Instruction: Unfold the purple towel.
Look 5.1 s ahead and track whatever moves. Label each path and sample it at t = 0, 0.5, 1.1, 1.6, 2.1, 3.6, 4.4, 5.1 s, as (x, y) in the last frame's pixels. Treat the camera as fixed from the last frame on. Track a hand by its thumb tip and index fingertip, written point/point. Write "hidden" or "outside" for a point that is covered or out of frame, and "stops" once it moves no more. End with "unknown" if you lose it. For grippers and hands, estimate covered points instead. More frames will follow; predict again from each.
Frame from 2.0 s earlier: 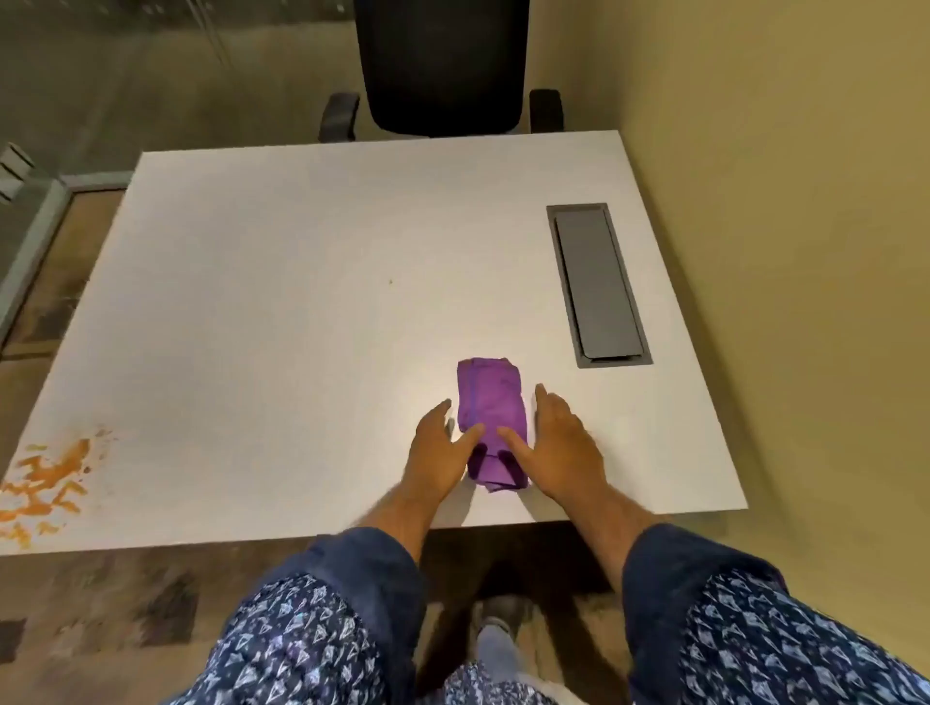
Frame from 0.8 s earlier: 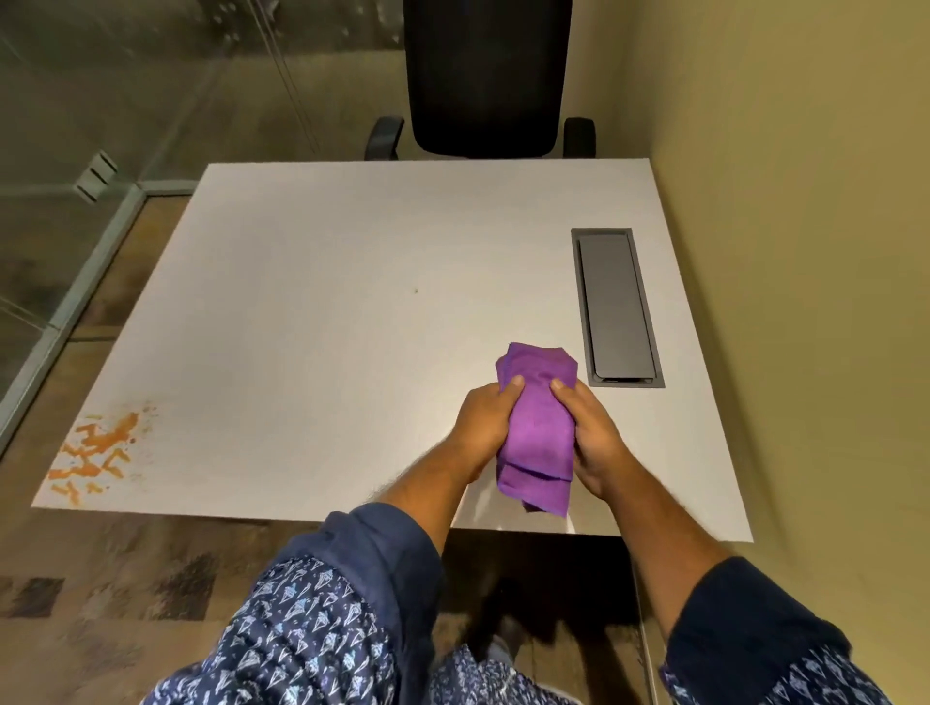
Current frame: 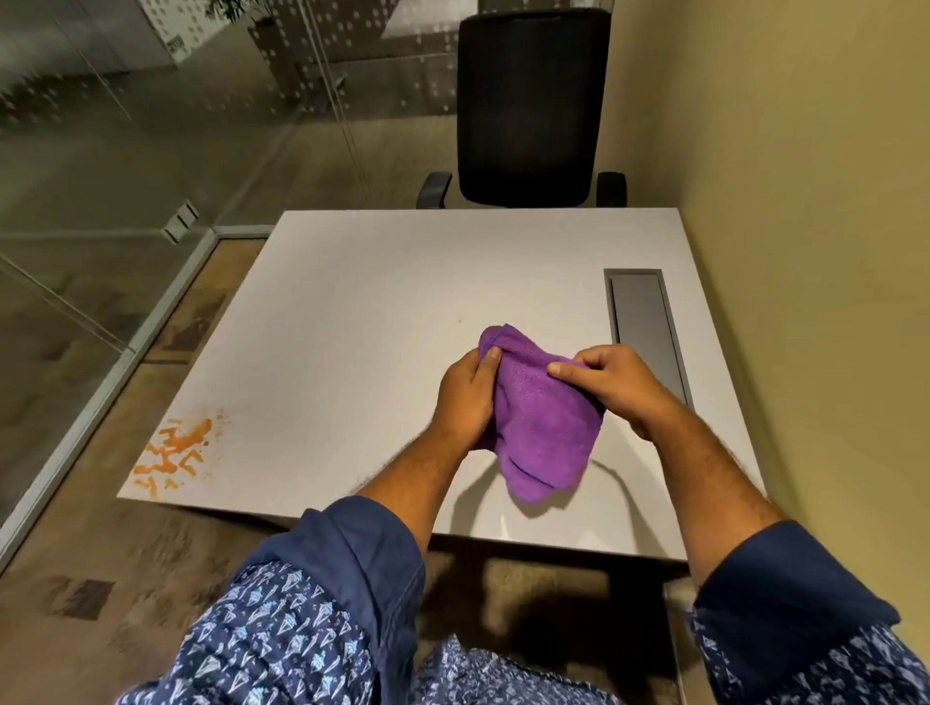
purple towel: (541, 416) (546, 409) (585, 417) (513, 424) (500, 381) (156, 477) (126, 479) (89, 488)
left hand: (492, 348)/(511, 362) (492, 325)/(509, 342) (536, 384)/(539, 352) (551, 373)/(545, 386) (492, 351)/(497, 355) (110, 501)/(82, 444) (88, 454)/(78, 440) (24, 480)/(14, 494)
right hand: (548, 367)/(568, 389) (579, 402)/(576, 401) (531, 356)/(541, 367) (554, 377)/(540, 374) (541, 373)/(540, 386) (202, 468)/(171, 422) (146, 443)/(170, 451) (126, 477)/(132, 465)

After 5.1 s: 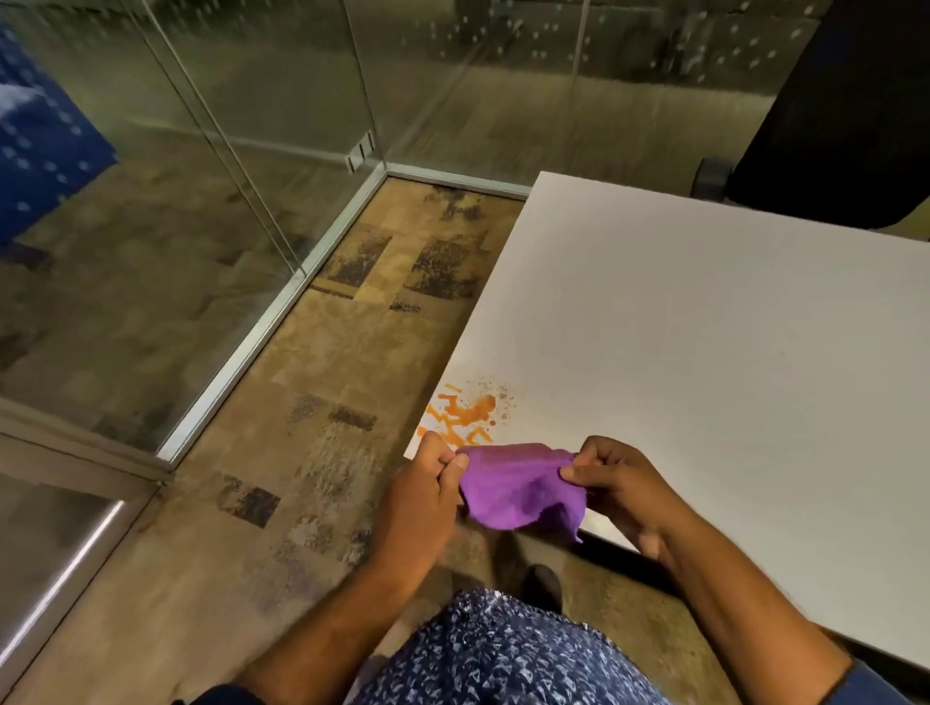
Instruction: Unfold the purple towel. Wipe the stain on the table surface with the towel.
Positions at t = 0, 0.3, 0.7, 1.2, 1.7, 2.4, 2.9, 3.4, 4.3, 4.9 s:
purple towel: (520, 487) (469, 540) (463, 541) (518, 490) (539, 450) (535, 443) (544, 468) (547, 455) (486, 425) (463, 419)
left hand: (456, 460)/(454, 475) (416, 507)/(411, 491) (420, 508)/(409, 512) (526, 451)/(525, 444) (479, 360)/(474, 361) (493, 322)/(499, 319) (519, 342)/(541, 331) (520, 334)/(542, 330) (517, 327)/(537, 329) (515, 328)/(538, 329)
right hand: (559, 485)/(576, 476) (506, 540)/(500, 488) (515, 538)/(539, 481) (481, 500)/(532, 468) (546, 450)/(543, 424) (548, 444)/(552, 431) (531, 483)/(557, 459) (511, 442)/(549, 438) (456, 411)/(495, 405) (458, 386)/(489, 406)

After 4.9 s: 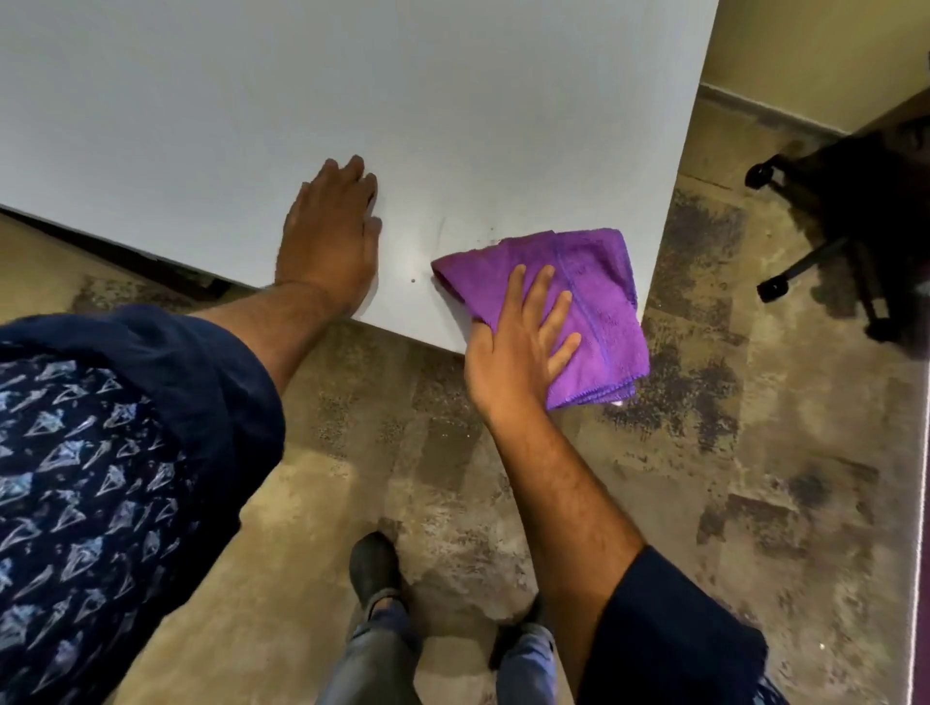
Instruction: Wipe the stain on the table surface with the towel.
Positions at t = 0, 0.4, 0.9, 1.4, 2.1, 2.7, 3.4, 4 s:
purple towel: (557, 310) (474, 263) (575, 285) (466, 221) (608, 354) (617, 284) (497, 223) (488, 244)
left hand: (364, 216)/(362, 175) (337, 208)/(348, 175) (328, 204)/(342, 177) (316, 205)/(326, 161) (323, 210)/(334, 182) (330, 217)/(336, 186) (322, 215)/(336, 179) (308, 227)/(334, 178)
right hand: (483, 328)/(527, 268) (403, 318)/(427, 248) (522, 330)/(534, 260) (405, 269)/(410, 207) (596, 400)/(583, 340) (619, 344)/(639, 279) (463, 249)/(480, 193) (481, 266)/(479, 210)

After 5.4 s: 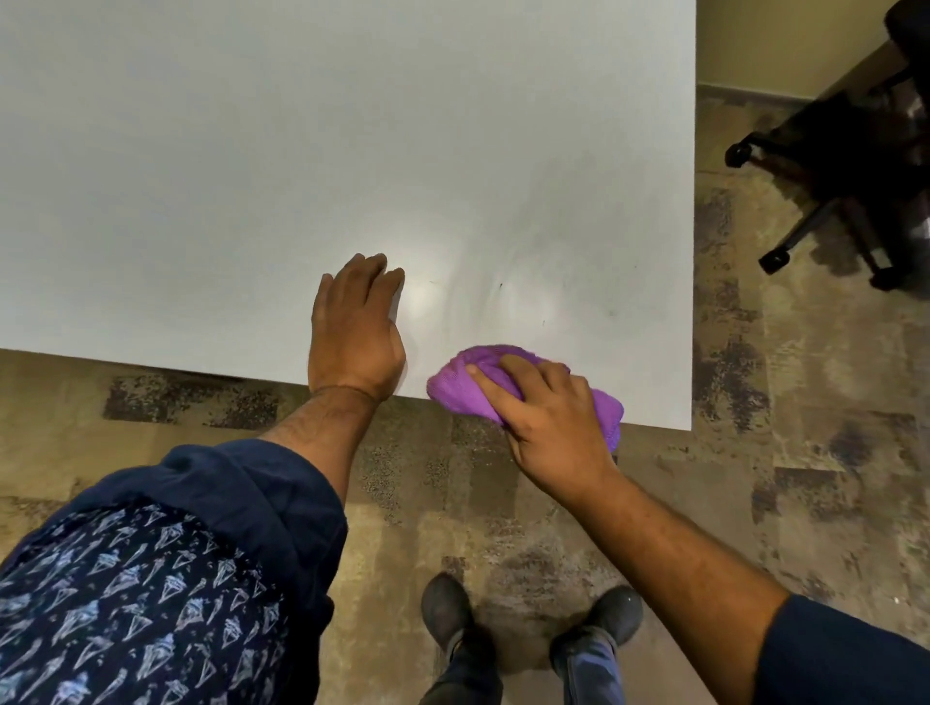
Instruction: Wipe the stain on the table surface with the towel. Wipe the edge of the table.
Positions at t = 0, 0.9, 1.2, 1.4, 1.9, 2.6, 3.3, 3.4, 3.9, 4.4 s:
purple towel: (520, 392) (700, 497) (687, 537) (650, 547) (613, 524) (509, 532) (599, 480) (609, 459) (672, 432) (496, 413)
left hand: (373, 314)/(386, 273) (440, 342)/(451, 298) (444, 342)/(453, 296) (441, 340)/(455, 297) (450, 349)/(466, 308) (640, 390)/(671, 372) (626, 371)/(659, 386) (622, 369)/(659, 380) (611, 355)/(651, 368) (611, 355)/(655, 361)
right hand: (505, 408)/(483, 360) (727, 482)/(721, 470) (723, 526)/(720, 511) (680, 542)/(684, 531) (639, 527)/(646, 519) (539, 541)/(549, 533) (616, 488)/(636, 480) (623, 475)/(642, 462) (630, 441)/(691, 445) (472, 432)/(515, 413)

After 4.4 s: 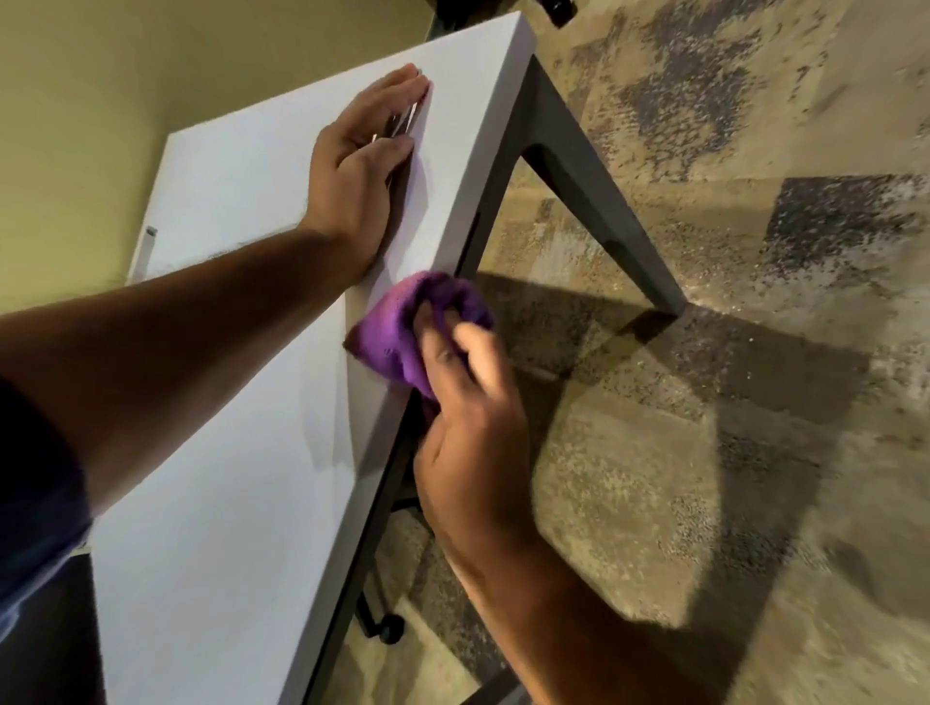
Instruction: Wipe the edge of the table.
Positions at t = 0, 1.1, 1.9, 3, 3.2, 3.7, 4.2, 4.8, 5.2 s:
purple towel: (416, 334) (562, 248) (557, 9) outside outside outside (510, 11) (491, 14) (361, 92)
left hand: (402, 161)/(423, 97) (398, 101)/(387, 77) (389, 91)/(384, 77) (386, 47)/(357, 85) (406, 40)/(365, 75) (402, 48)/(364, 91) (407, 73)/(361, 103) (418, 59)/(369, 81) (408, 77)/(369, 98)
right hand: (446, 378)/(428, 306) (618, 242)/(567, 147) outside outside outside outside (501, 22)/outside (491, 24)/outside (386, 83)/(341, 82)

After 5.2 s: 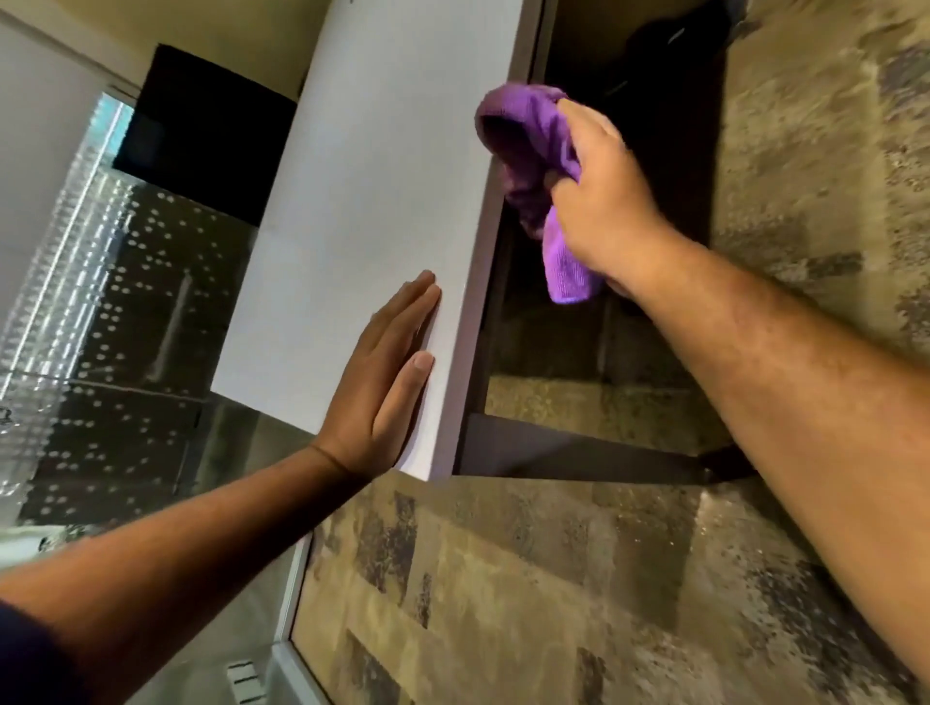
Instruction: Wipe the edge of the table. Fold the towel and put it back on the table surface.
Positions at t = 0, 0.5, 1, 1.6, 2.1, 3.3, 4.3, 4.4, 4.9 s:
purple towel: (538, 172) (504, 282) (532, 471) (487, 336) (536, 378) hidden hidden hidden hidden
left hand: (425, 350)/(432, 288) (422, 353)/(431, 302) (419, 351)/(433, 300) (409, 352)/(430, 311) (411, 346)/(421, 293) (327, 450)/(396, 381) unknown
right hand: (567, 192)/(545, 124) (536, 318)/(510, 261) (548, 498)/(487, 478) (521, 380)/(497, 334) (577, 367)/(528, 311) unknown

